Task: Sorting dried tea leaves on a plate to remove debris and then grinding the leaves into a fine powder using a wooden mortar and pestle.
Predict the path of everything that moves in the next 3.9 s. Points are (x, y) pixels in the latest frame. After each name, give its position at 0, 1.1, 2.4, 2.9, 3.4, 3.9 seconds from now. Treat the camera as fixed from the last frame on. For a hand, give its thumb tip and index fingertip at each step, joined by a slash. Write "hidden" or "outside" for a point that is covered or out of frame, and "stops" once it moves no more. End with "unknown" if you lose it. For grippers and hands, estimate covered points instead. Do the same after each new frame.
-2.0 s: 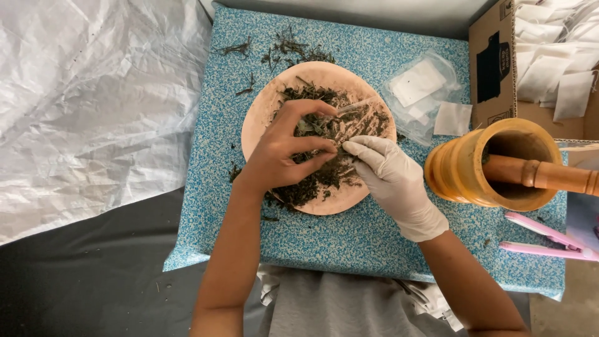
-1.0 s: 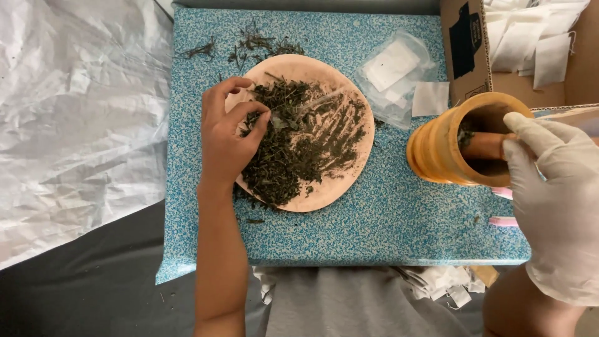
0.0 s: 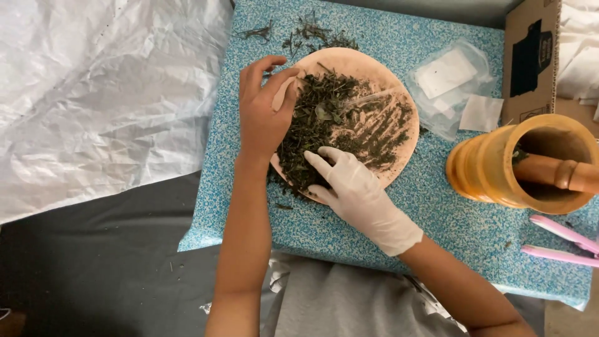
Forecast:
right hand: (311, 187)/(310, 152) (359, 163)/(346, 147) (351, 169)/(357, 139) (330, 177)/(332, 150) (345, 170)/(332, 152) (369, 152)/(365, 136)

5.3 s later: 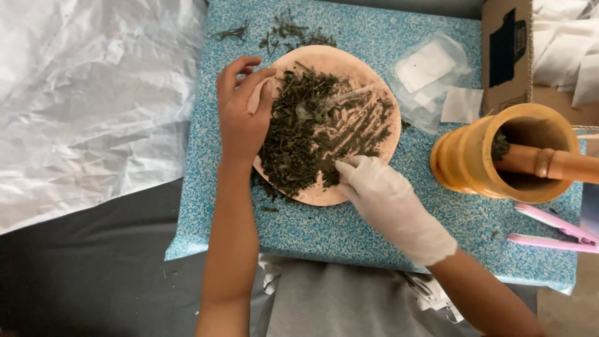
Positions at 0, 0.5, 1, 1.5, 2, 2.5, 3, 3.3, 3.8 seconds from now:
right hand: (340, 183)/(341, 167) (325, 169)/(320, 157) (305, 173)/(304, 167) (327, 163)/(313, 157) (315, 179)/(310, 161) (296, 160)/(297, 156) (310, 178)/(301, 150) (300, 177)/(292, 154) (362, 166)/(329, 156)

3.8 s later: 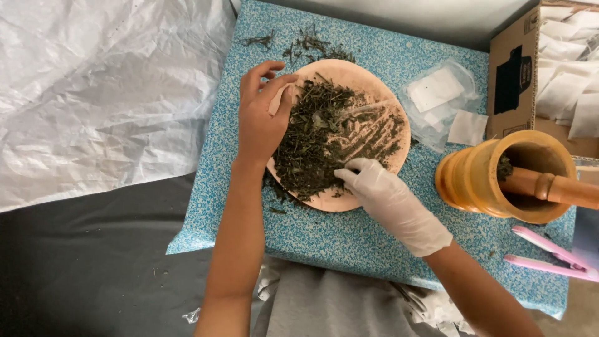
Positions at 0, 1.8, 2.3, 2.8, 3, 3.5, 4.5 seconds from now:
pinch of dried tea leaves: hidden (349, 158) (576, 150) (514, 174) (514, 174) hidden hidden
right hand: (370, 177)/(340, 164) (352, 169)/(342, 154) (551, 149)/(544, 139) (532, 177)/(516, 160) (533, 181)/(532, 145) (345, 181)/(345, 183) (326, 163)/(331, 164)

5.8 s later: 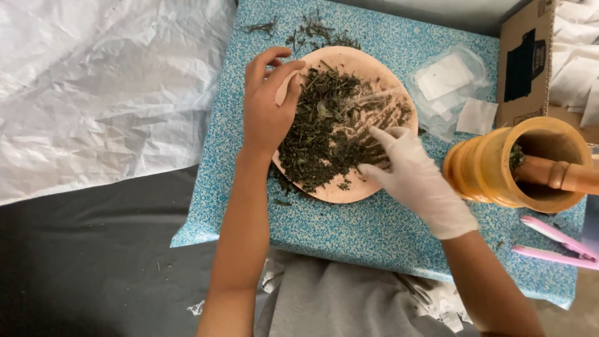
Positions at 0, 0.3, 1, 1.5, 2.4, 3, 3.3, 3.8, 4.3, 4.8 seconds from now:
right hand: (360, 166)/(369, 125) (342, 161)/(351, 127) (334, 178)/(329, 156) (317, 186)/(311, 157) (363, 154)/(362, 150) (349, 114)/(353, 106) (348, 186)/(355, 139) (354, 176)/(328, 162) (330, 172)/(339, 184) (367, 155)/(358, 144)

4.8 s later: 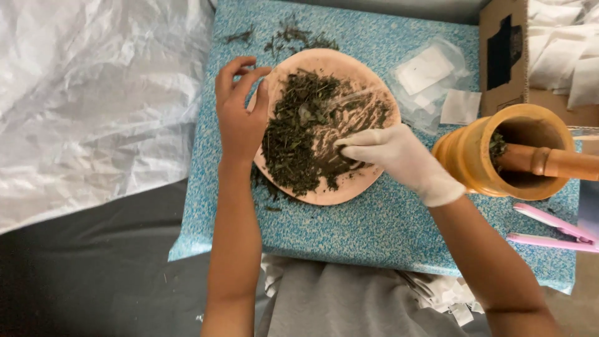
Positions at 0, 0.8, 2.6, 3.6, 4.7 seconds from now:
wooden pestle: (550, 163) (550, 163) (528, 195) (495, 164) (471, 211)
yellow wooden mortar: (504, 154) (504, 154) (483, 168) (464, 173) (481, 171)
left hand: (265, 80)/(273, 71) (412, 155)/(416, 126) (511, 214)/(472, 129) (509, 220)/(476, 137) (474, 198)/(454, 141)
right hand: (347, 154)/(339, 144) outside outside (536, 145)/(530, 162) (508, 227)/(500, 225)

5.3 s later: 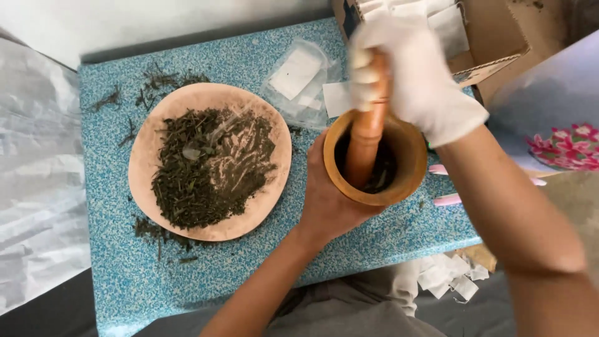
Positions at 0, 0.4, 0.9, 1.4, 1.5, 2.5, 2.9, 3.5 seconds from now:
wooden pestle: (369, 122) (363, 201) (414, 202) (369, 130) (345, 123) (402, 121) (322, 146) (419, 173)
yellow wooden mortar: (374, 157) (376, 162) (381, 175) (383, 180) (373, 187) (379, 157) (384, 145) (383, 152)
left hand: (389, 198)/(331, 134) (362, 190)/(330, 143) (397, 214)/(341, 146) (393, 203)/(348, 154) (388, 204)/(348, 155) (387, 205)/(340, 124) (350, 145)/(383, 143) (393, 199)/(344, 120)
right hand: (357, 52)/(378, 71) (313, 241)/(347, 241) (486, 259)/(478, 265) (336, 92)/(352, 118) (306, 103)/(311, 123) (420, 50)/(444, 72) (289, 135)/(317, 156) (472, 221)/(474, 218)

